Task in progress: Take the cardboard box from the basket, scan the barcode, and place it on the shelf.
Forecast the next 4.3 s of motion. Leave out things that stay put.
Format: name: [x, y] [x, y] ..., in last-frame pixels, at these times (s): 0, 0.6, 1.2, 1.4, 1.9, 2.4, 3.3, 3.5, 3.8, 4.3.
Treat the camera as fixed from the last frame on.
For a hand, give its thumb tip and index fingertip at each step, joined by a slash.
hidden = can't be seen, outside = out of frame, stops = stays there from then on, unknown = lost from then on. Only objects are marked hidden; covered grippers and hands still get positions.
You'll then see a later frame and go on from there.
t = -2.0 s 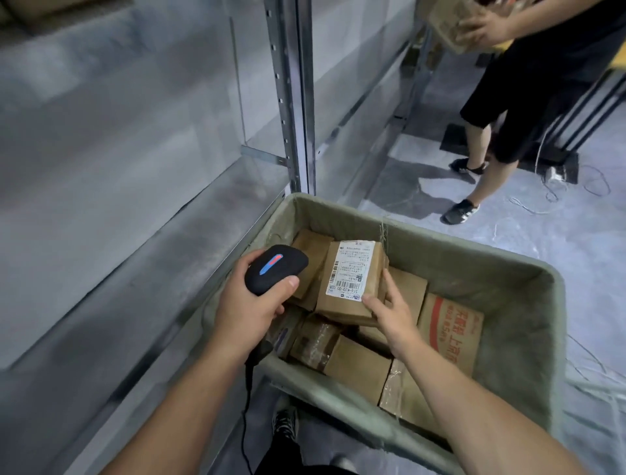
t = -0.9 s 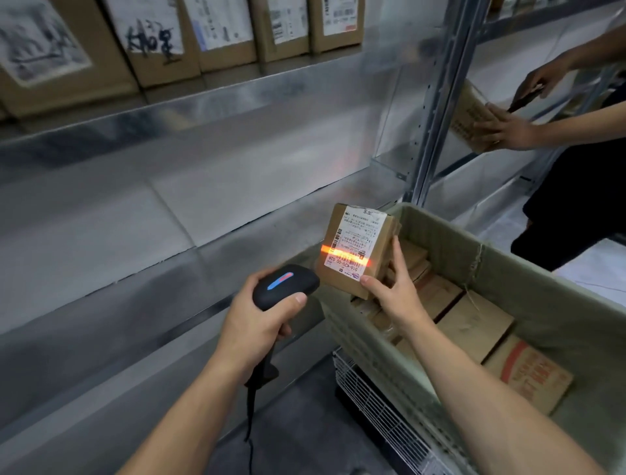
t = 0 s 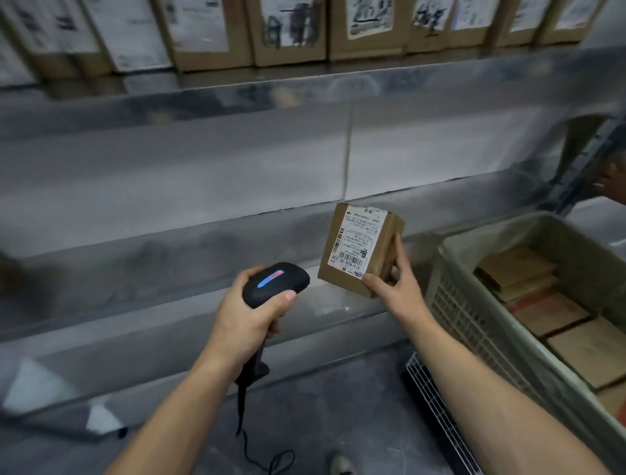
black barcode scanner: [275, 283] [165, 272] [56, 302] outside outside outside outside outside outside outside
small cardboard box with white label: [360, 249] [242, 214] [146, 231] [90, 237] outside outside outside outside outside outside
left hand: [295, 298]/[277, 272] [189, 272]/[161, 260] [83, 296]/[49, 292] [23, 299]/outside outside outside outside outside outside outside
right hand: [361, 275]/[396, 231] [260, 247]/[269, 201] [176, 260]/[179, 209] [138, 267]/[136, 216] [23, 283]/[47, 226] [3, 277]/[32, 226] [6, 269]/[17, 224] [0, 270]/[26, 227] outside/[33, 231] [19, 268]/[47, 242]

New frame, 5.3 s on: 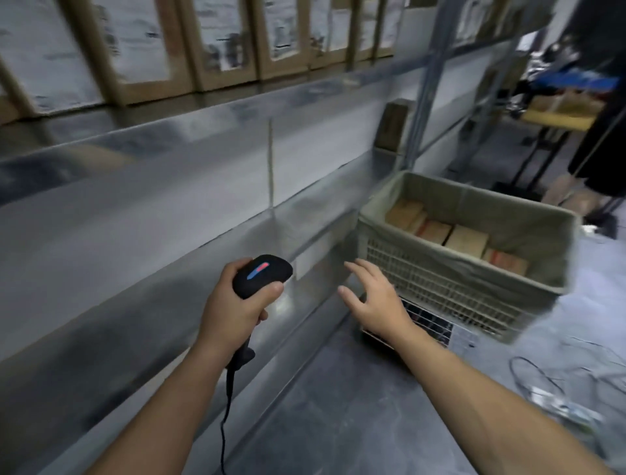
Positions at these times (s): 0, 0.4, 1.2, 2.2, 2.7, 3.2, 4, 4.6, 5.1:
black barcode scanner: [261, 275] [362, 240] [405, 185] [394, 180] [394, 179] [399, 180] [413, 182] [415, 183] [422, 165]
flat cardboard box with blue-marked label: [403, 213] [403, 213] [403, 213] [403, 213] [412, 217] [419, 220] [437, 223] [441, 228] [456, 201]
left hand: [280, 286]/[260, 263] [378, 251]/[359, 233] [414, 193]/[406, 179] [404, 180]/[390, 179] [403, 179]/[391, 178] [407, 180]/[397, 180] [421, 182]/[410, 180] [424, 186]/[414, 179] [433, 167]/[421, 164]
right hand: [341, 285]/[345, 266] [430, 272]/[436, 252] [447, 215]/[456, 210] [396, 215]/[401, 211] [397, 215]/[412, 211] [404, 222]/[422, 212] [437, 220]/[450, 218] [447, 226]/[456, 216] [462, 207]/[475, 191]

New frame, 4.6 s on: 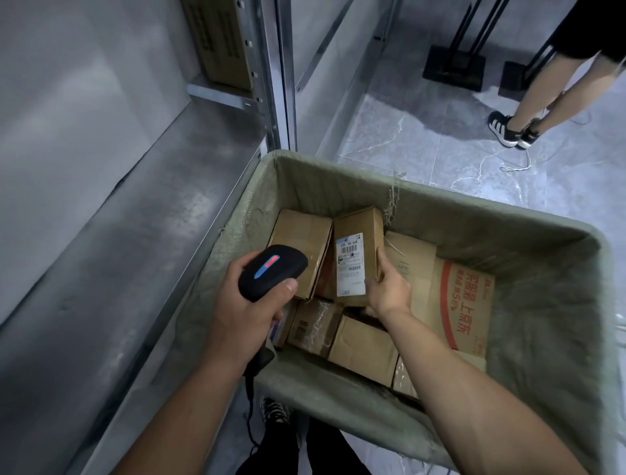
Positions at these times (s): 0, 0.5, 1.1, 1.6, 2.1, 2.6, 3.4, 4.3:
black barcode scanner: [271, 271] [245, 330] outside outside hidden hidden hidden hidden
flat cardboard box with blue-marked label: [358, 257] [377, 254] [427, 334] [409, 354] [286, 436] outside hidden hidden
left hand: [294, 282]/[270, 254] [276, 361]/[250, 296] outside unknown
right hand: [366, 278]/[381, 245] [390, 304]/[416, 258] [447, 445]/[522, 388] [449, 462]/[510, 396] outside outside unknown

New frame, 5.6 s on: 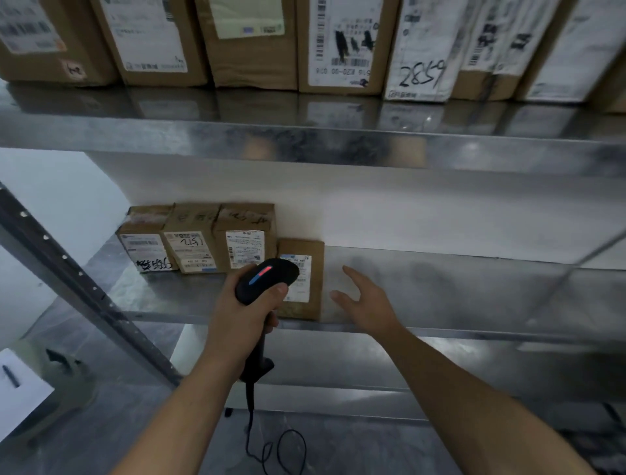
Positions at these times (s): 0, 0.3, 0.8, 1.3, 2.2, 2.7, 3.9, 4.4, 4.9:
black barcode scanner: [265, 280] [350, 277] outside outside outside outside outside outside outside
left hand: [282, 284]/[266, 265] [369, 284]/[353, 264] outside outside outside outside outside outside outside
right hand: [332, 292]/[344, 268] [404, 299]/[412, 275] outside outside outside outside outside outside outside

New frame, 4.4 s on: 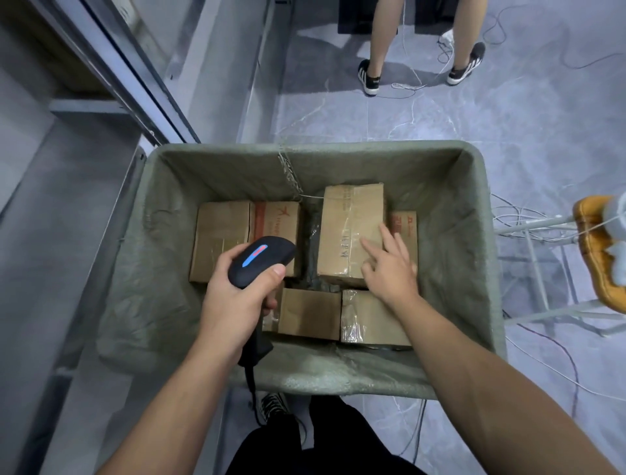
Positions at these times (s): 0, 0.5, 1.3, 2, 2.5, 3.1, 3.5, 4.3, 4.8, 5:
black barcode scanner: [260, 261] [256, 260] [198, 298] outside outside outside hidden hidden hidden hidden
large taped cardboard box with handwriting: [352, 233] [376, 231] [326, 250] [207, 395] [178, 470] outside outside hidden hidden hidden
left hand: [280, 269]/[258, 245] [275, 268]/[254, 245] [220, 313]/[202, 277] outside outside unknown
right hand: [366, 260]/[360, 237] [341, 252]/[392, 219] [325, 278]/[364, 222] [259, 427]/[263, 302] [250, 461]/[220, 333] outside/[185, 425] outside/[139, 472] unknown

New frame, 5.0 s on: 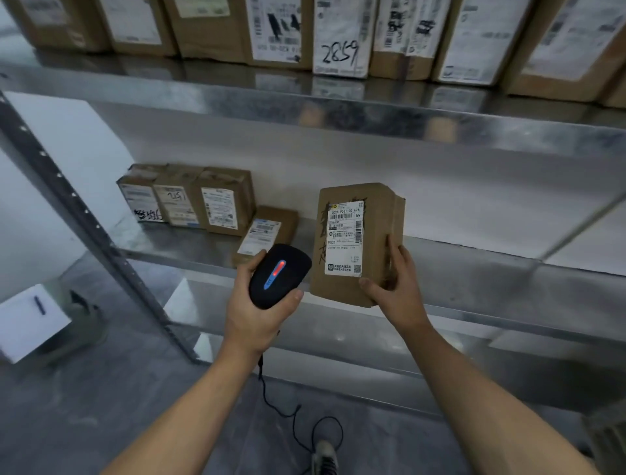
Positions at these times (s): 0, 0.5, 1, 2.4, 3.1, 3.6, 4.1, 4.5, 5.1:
black barcode scanner: [278, 276] [259, 238] [264, 229] [233, 215] [239, 209] [282, 237] [391, 277] [582, 362] outside
large taped cardboard box with handwriting: [356, 244] [330, 229] [320, 233] [315, 224] [312, 215] [315, 218] [315, 218] [315, 218] hidden
left hand: [301, 295]/[270, 256] [279, 246]/[249, 225] [284, 233]/[251, 217] [252, 223]/[226, 202] [255, 216]/[232, 196] [294, 250]/[282, 222] [402, 301]/[395, 260] [605, 400]/[583, 336] outside
right hand: [359, 281]/[389, 235] [337, 250]/[361, 213] [332, 242]/[353, 210] [317, 241]/[345, 207] [316, 230]/[347, 198] [362, 266]/[384, 250] [473, 339]/[504, 325] outside outside

